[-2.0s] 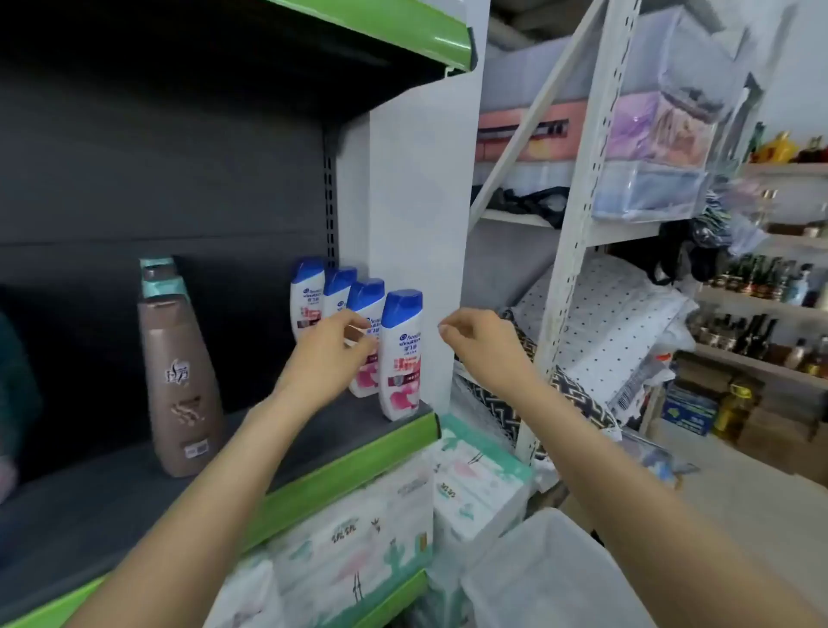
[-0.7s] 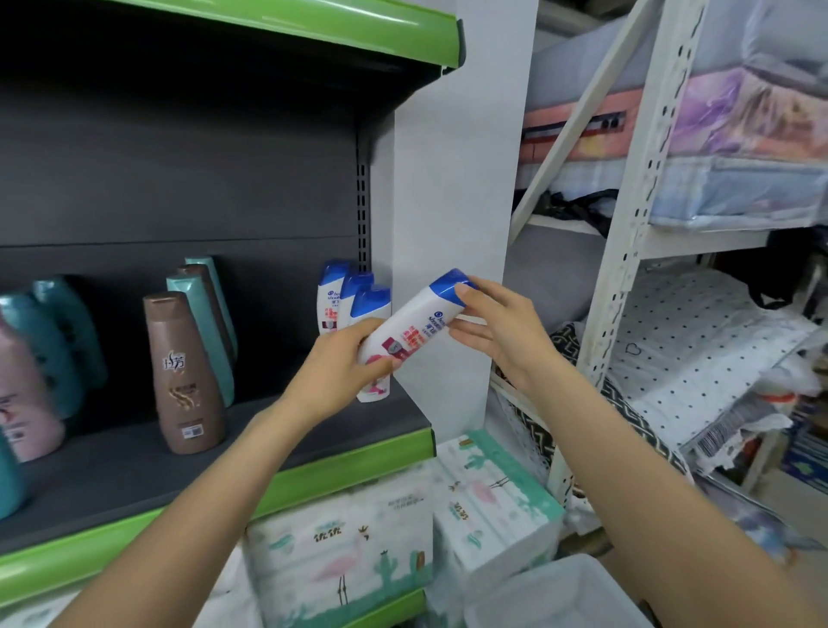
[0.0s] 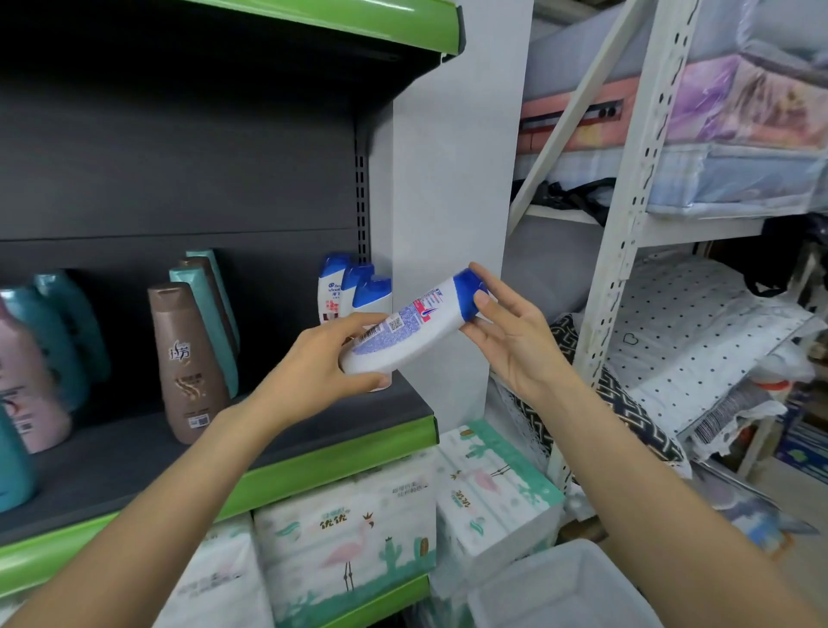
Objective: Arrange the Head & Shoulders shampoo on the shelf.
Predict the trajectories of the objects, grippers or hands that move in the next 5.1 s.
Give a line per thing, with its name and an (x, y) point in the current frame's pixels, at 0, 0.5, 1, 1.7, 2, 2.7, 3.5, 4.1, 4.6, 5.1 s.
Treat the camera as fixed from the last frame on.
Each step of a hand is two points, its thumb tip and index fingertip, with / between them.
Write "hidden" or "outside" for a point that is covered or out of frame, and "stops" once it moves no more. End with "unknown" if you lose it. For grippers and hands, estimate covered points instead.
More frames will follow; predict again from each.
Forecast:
white Head & Shoulders bottle with blue cap: (411, 324) (404, 322) (406, 316) (403, 337) (395, 340) (386, 353) stops
white Head & Shoulders bottle with blue cap: (371, 304) (371, 304) (371, 304) (371, 304) (371, 304) (371, 304) (345, 332) (302, 262) (302, 269) (304, 249)
left hand: (390, 380)/(392, 317) (368, 364)/(372, 306) (371, 338)/(380, 320) (394, 350)/(394, 332) (398, 307)/(389, 280) (384, 322)/(373, 293) (346, 306)/(333, 281) (291, 228)/(272, 198) (256, 247)/(261, 257) (249, 254)/(239, 219)
right hand: (471, 295)/(464, 268) (464, 313)/(463, 285) (464, 294)/(461, 268) (436, 285)/(442, 269) (414, 287)/(415, 263) (392, 305)/(385, 281) (392, 302)/(385, 283) (330, 279)/(322, 243) (340, 281)/(330, 242) (364, 266)/(365, 217)

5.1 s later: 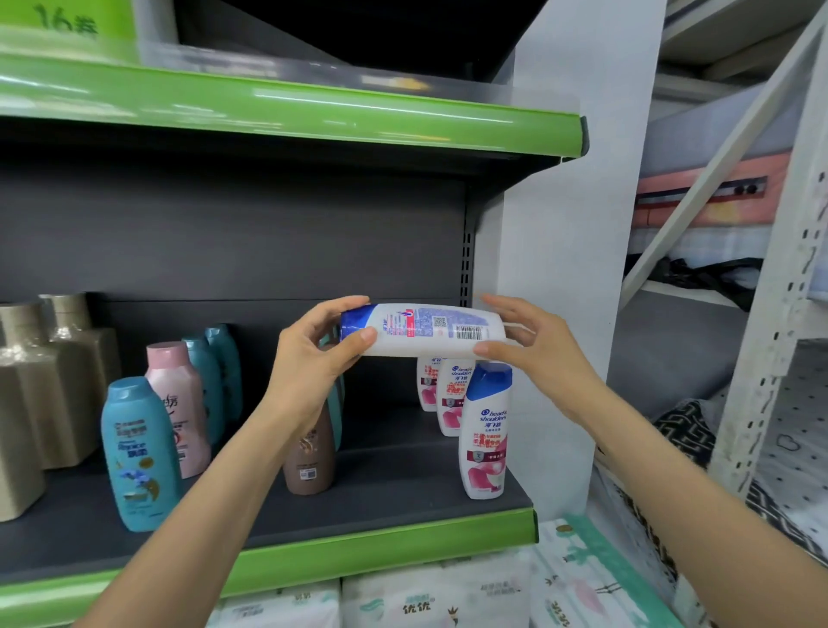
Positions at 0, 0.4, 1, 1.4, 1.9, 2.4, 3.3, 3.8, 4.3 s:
white Head & Shoulders bottle with blue cap: (423, 330) (432, 333) (429, 325) (410, 336) (440, 396) (450, 408) (465, 410) (468, 418) (468, 418)
white Head & Shoulders bottle with blue cap: (453, 392) (453, 392) (453, 392) (453, 392) (453, 392) (453, 392) (453, 392) (453, 392) (420, 362)
left hand: (374, 331)/(370, 300) (381, 336)/(376, 308) (375, 318)/(371, 320) (372, 298)/(359, 304) (457, 356)/(432, 337) (458, 375)/(461, 342) (466, 374)/(467, 335) (438, 331)/(463, 318) (443, 349)/(438, 335)
right hand: (473, 345)/(477, 298) (491, 338)/(492, 310) (501, 307)/(486, 320) (487, 340)/(487, 326) (487, 376)/(480, 361) (487, 379)/(480, 364) (488, 379)/(482, 363) (495, 329)/(481, 325) (476, 352)/(468, 346)

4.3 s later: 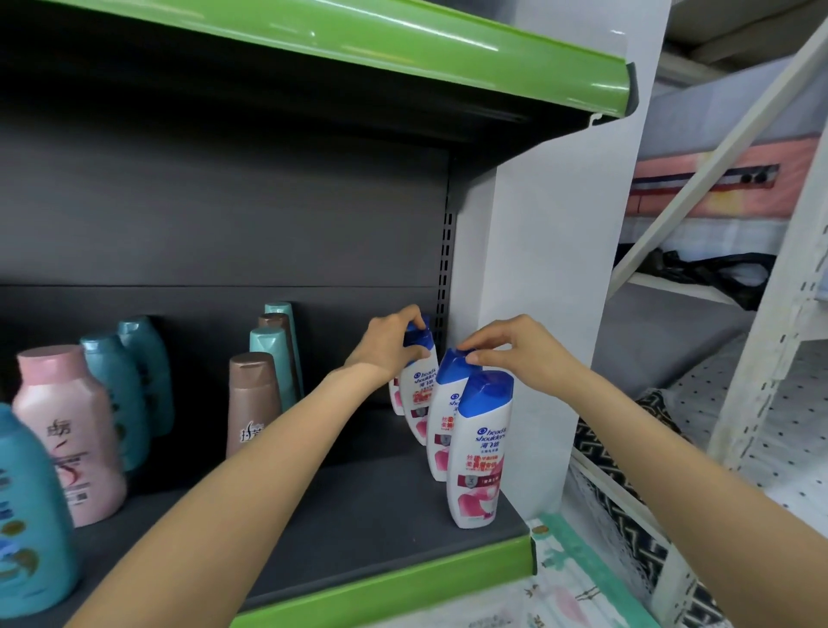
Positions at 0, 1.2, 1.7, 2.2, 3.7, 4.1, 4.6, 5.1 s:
white Head & Shoulders bottle with blue cap: (418, 385) (274, 440) (322, 431) (361, 406) (399, 378) (421, 387) (428, 387) (425, 399)
left hand: (426, 350)/(419, 334) (218, 373)/(185, 347) (253, 421)/(256, 390) (259, 412)/(263, 362) (414, 331)/(401, 316) (437, 345)/(429, 326) (429, 358)/(444, 326) (395, 325)/(413, 304)
right hand: (468, 357)/(457, 349) (358, 441)/(350, 402) (401, 436)/(397, 390) (431, 438)/(437, 384) (484, 351)/(475, 339) (476, 362)/(463, 348) (475, 361)/(466, 350) (474, 324)/(455, 318)

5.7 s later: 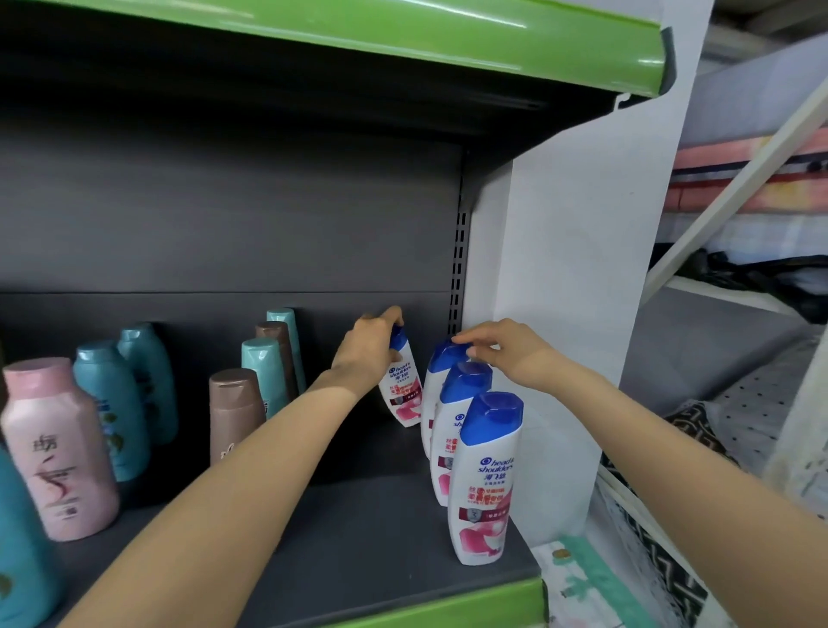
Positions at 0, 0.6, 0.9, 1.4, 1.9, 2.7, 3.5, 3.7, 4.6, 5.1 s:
white Head & Shoulders bottle with blue cap: (401, 377) (353, 357) (291, 377) (263, 455) (253, 474) (290, 437) (385, 364) (394, 369) (420, 374) (419, 374)
left hand: (395, 352)/(398, 324) (364, 303)/(368, 265) (284, 295)/(272, 252) (235, 401)/(246, 343) (223, 465)/(222, 380) (218, 366)/(243, 349) (382, 312)/(377, 291) (403, 325)/(403, 313) (418, 353)/(425, 314) (417, 335)/(420, 324)
right hand: (470, 344)/(451, 337) (435, 324)/(426, 311) (367, 399)/(373, 375) (398, 413)/(403, 363) (430, 425)/(417, 370) (419, 399)/(427, 388) (487, 331)/(475, 327) (478, 340)/(463, 331) (459, 348)/(458, 346) (466, 338)/(454, 327)

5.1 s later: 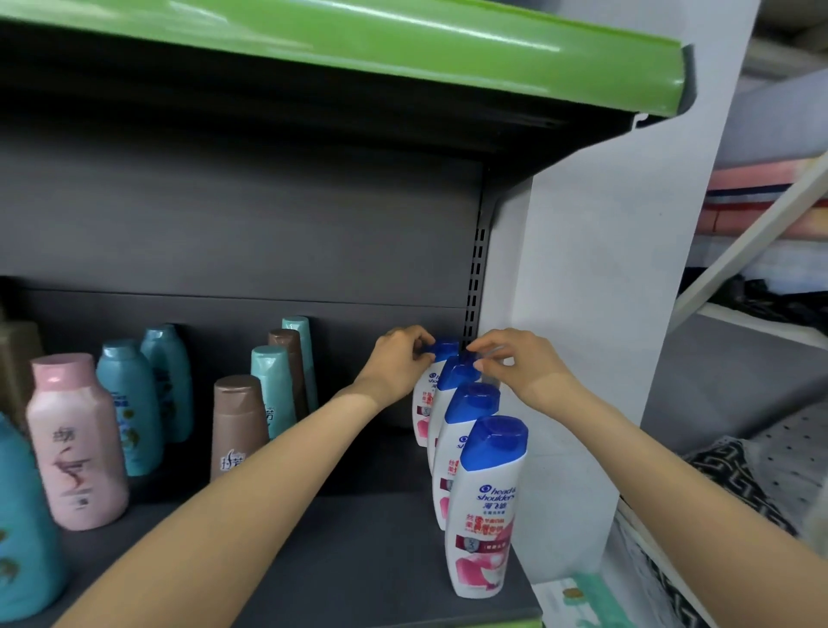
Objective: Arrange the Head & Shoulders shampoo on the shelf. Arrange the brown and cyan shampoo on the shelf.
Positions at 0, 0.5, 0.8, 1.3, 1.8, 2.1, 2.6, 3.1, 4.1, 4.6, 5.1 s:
white Head & Shoulders bottle with blue cap: (428, 392) (396, 384) stops
brown shampoo bottle: (239, 440) (239, 440) (239, 440) (246, 475) (251, 476) (236, 475) (220, 498) (221, 496) (227, 494) (233, 506) (225, 497)
left hand: (429, 353)/(432, 341) (358, 373)/(367, 360) (214, 403)/(216, 354) (211, 481)/(226, 414) (207, 544)/(226, 443) (154, 566)/(169, 479) (109, 596)/(141, 488) (91, 588)/(110, 499) (150, 587)/(187, 516) (221, 524)/(231, 431) (207, 509)/(220, 424)
right hand: (477, 359)/(466, 347) (386, 380)/(374, 366) (294, 409)/(286, 390) (217, 421)/(225, 379) (257, 420)/(263, 401) (286, 444)/(285, 419) (279, 457)/(294, 433) (298, 490)/(305, 455) (254, 439)/(285, 391) (213, 430)/(245, 379) (229, 438)/(241, 376)

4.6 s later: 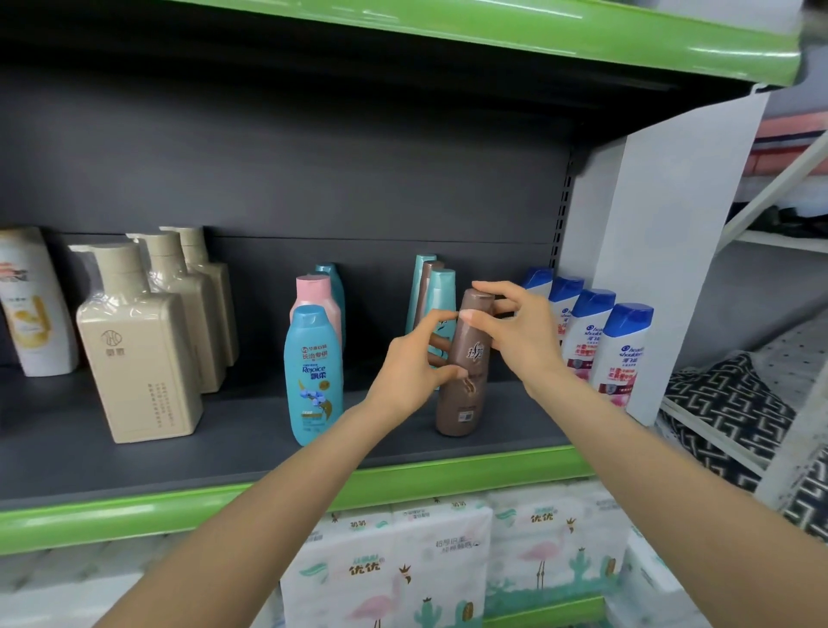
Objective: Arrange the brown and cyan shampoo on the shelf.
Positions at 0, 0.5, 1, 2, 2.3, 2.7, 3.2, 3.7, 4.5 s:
cyan shampoo bottle: (439, 317) (439, 317) (439, 317) (479, 322) (517, 348) (511, 351) (501, 353) (510, 348) (516, 334)
left hand: (466, 371)/(463, 314) (453, 364)/(449, 311) (449, 308)/(449, 276) (467, 317)/(472, 287) (465, 316)/(472, 284) (480, 311)/(476, 267) (508, 372)/(505, 319) (507, 383)/(507, 318) (477, 384)/(481, 317)
right hand: (465, 308)/(473, 277) (467, 316)/(464, 277) (481, 298)/(477, 270) (480, 291)/(483, 280) (511, 279)/(509, 276) (548, 277)/(541, 270) (560, 292)/(551, 281) (552, 308)/(571, 302) (580, 303)/(588, 295)

